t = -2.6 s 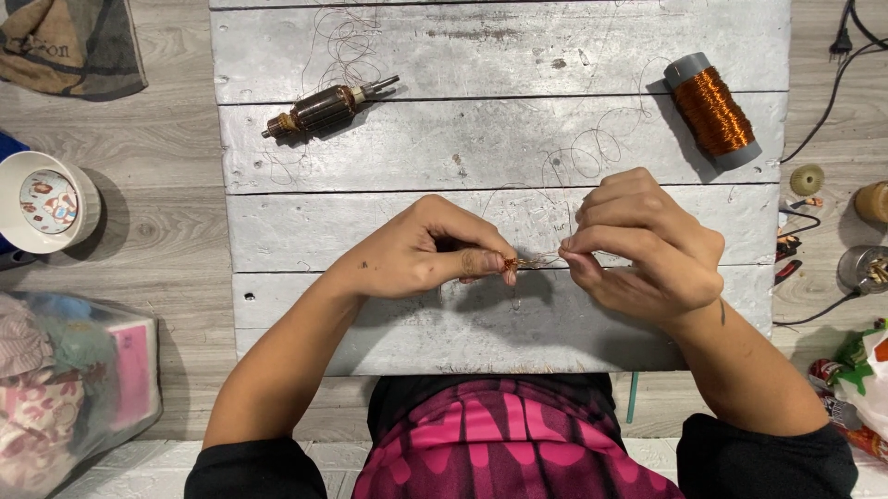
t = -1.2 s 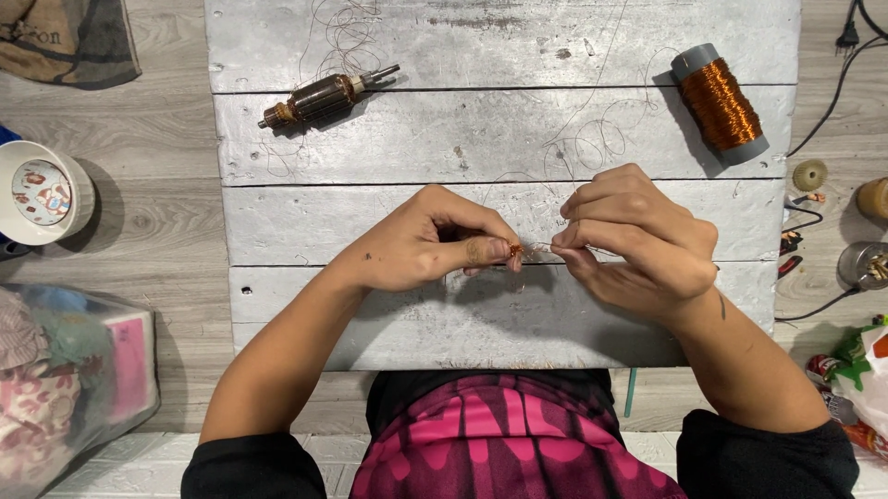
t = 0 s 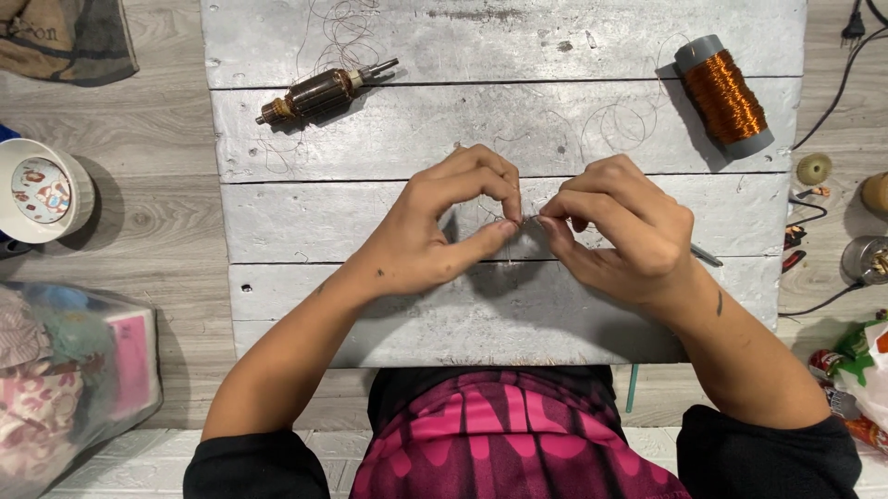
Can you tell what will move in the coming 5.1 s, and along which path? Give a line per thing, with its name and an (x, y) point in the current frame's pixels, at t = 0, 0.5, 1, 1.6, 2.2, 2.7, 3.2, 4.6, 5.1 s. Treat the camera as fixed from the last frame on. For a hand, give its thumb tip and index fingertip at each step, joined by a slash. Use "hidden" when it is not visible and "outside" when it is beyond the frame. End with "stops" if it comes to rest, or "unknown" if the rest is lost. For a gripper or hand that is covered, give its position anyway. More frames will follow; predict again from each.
tangled bundle of thin copper wire: (519, 223) (502, 224) (523, 219) (518, 210) (527, 222) (529, 221) (520, 204) (508, 193) (505, 191)
left hand: (516, 231)/(518, 219) (480, 217)/(485, 223) (521, 236)/(525, 209) (520, 223)/(518, 202) (527, 229)/(525, 221) (525, 229)/(526, 221) (518, 212)/(519, 201) (500, 200)/(501, 183) (500, 189)/(498, 184)
right hand: (539, 210)/(552, 209) (543, 208)/(548, 209) (557, 198)/(562, 199) (544, 204)/(553, 189) (548, 219)/(538, 204) (552, 212)/(557, 209) (559, 200)/(534, 225) (543, 194)/(549, 184) (576, 175)/(601, 154)

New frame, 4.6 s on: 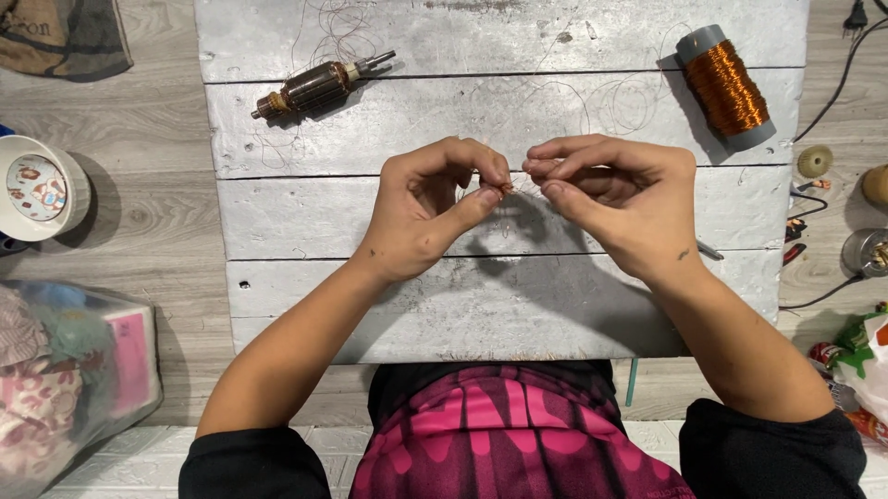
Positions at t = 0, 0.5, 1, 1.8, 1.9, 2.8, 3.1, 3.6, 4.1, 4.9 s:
tangled bundle of thin copper wire: (508, 187) (504, 185) (497, 181) (540, 180) (538, 186) (573, 183) stops
left hand: (499, 194)/(501, 178) (499, 183)/(497, 178) (457, 190)/(476, 163) (539, 196)/(533, 179) (536, 187)/(531, 182) (537, 179)/(529, 177) (546, 187)/(531, 186) (532, 180)/(524, 209) (543, 185)/(524, 202) (545, 194)/(523, 211)
right hand: (543, 188)/(549, 179) (576, 169)/(602, 147) (571, 167)/(584, 138) (551, 190)/(566, 147) (547, 195)/(560, 151) (575, 179)/(579, 171) (578, 182)/(589, 176) (578, 186)/(582, 178) (576, 184)/(580, 172) (572, 179)/(574, 181)

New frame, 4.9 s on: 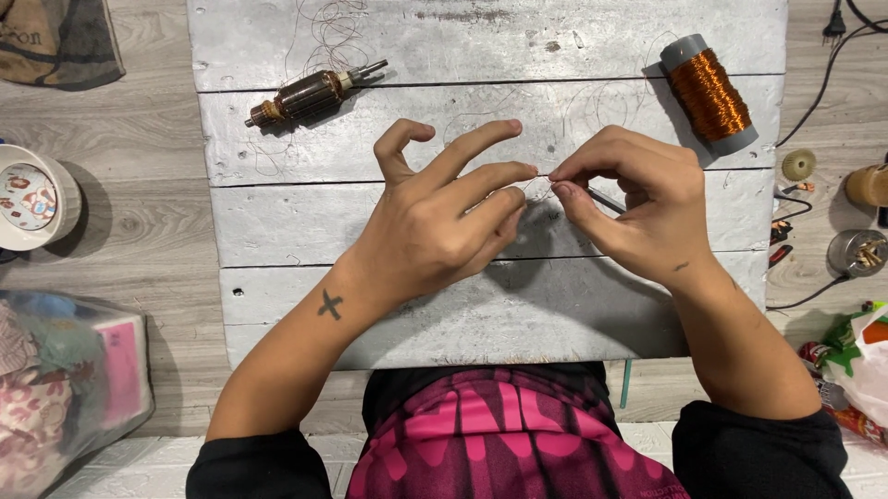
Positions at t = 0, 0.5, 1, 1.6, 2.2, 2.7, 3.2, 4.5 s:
tangled bundle of thin copper wire: (552, 184) (556, 192) (553, 197) (490, 223) (499, 214) (486, 203) (492, 180) (517, 157)
left hand: (526, 192)/(506, 210) (527, 196)/(511, 209) (523, 203)/(504, 214) (491, 240)/(484, 238) (502, 225)/(516, 217) (493, 160)/(492, 162) (491, 144)/(492, 151) (511, 172)/(509, 161)
right hand: (553, 179)/(556, 180) (556, 188)/(560, 189) (556, 199)/(562, 200) (559, 228)/(566, 226) (553, 204)/(541, 204) (533, 224)/(532, 220) (535, 218)/(528, 217) (583, 169)/(568, 175)

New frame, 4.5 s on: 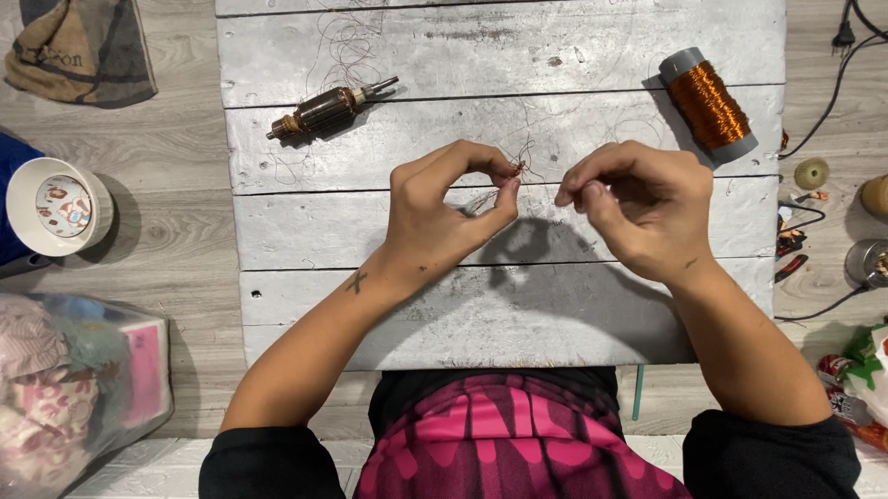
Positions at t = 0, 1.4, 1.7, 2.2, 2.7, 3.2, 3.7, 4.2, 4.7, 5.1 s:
tangled bundle of thin copper wire: (519, 168) (511, 172) (505, 161) (498, 163) (500, 166) (505, 165) (523, 166) (524, 180) (516, 199) (527, 192)
left hand: (514, 182)/(511, 171) (503, 172)/(502, 175) (498, 165)/(495, 163) (501, 168)/(486, 167) (507, 175)/(491, 165) (508, 174)/(492, 168) (516, 192)/(530, 181) (503, 198)/(508, 215) (517, 212)/(511, 183) (525, 202)/(527, 182)
right hand: (583, 178)/(569, 184) (526, 223)/(521, 232) (507, 234)/(555, 197) (550, 187)/(546, 188) (579, 172)/(578, 175) (588, 157)/(587, 157) (591, 155)/(594, 156) (604, 161)/(603, 164) (550, 205)/(574, 216) (533, 232)/(589, 238)

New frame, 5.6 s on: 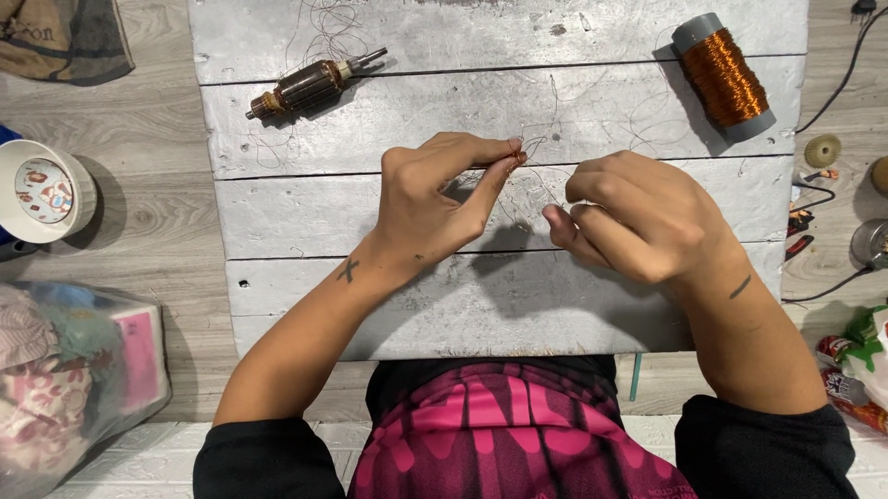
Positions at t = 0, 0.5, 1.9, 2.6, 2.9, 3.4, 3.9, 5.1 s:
tangled bundle of thin copper wire: (522, 157) (530, 175) (536, 174) (541, 178) (544, 180) (536, 180) (497, 145) (537, 111)
left hand: (517, 162)/(518, 152) (524, 178)/(528, 167) (533, 185)/(524, 173) (537, 192)/(529, 180) (540, 199)/(537, 188) (522, 179)/(532, 158) (497, 143)/(488, 139) (478, 121)/(479, 130)
right hand: (549, 202)/(606, 229) (558, 185)/(606, 186) (568, 169)/(579, 171) (566, 174)/(565, 178) (568, 163)/(559, 179) (562, 171)/(561, 175) (570, 202)/(621, 172) (541, 115)/(519, 135)

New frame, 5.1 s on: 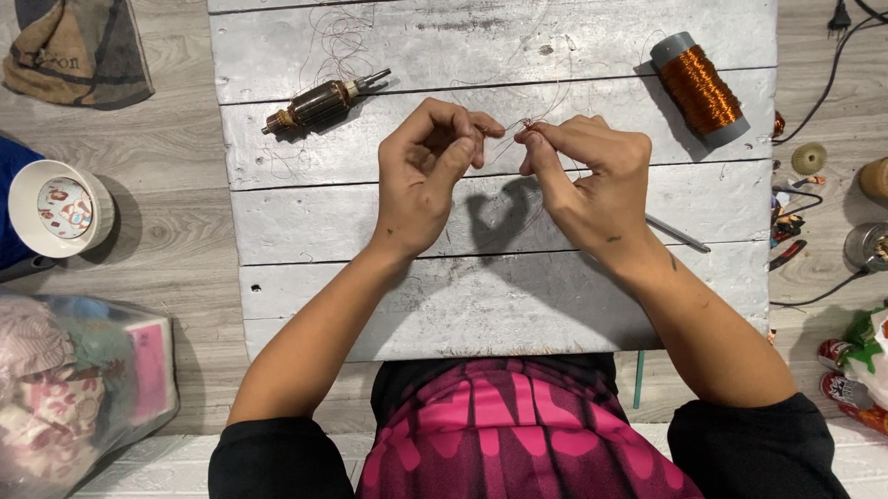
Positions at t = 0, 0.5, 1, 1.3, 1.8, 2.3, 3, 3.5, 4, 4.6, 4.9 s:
tangled bundle of thin copper wire: (527, 126) (511, 144) (509, 144) (526, 136) (528, 136) (538, 124) (551, 165) (564, 173) stops
left hand: (473, 135)/(475, 144) (467, 130)/(461, 121) (472, 146)/(439, 138) (465, 149)/(448, 119) (467, 175)/(450, 156) (467, 177)/(464, 132) (487, 165)/(459, 151) (499, 174)/(503, 143) (504, 190)/(497, 188) (507, 190)/(503, 182) (506, 175)/(483, 146)
right hand: (531, 130)/(511, 149) (514, 152)/(502, 163) (518, 149)/(514, 160) (535, 143)/(526, 155) (537, 137)/(530, 155) (554, 126)/(542, 132) (515, 167)/(518, 154) (522, 169)/(529, 164) (533, 177)/(536, 189) (529, 178)/(534, 196) (538, 175)/(536, 176)

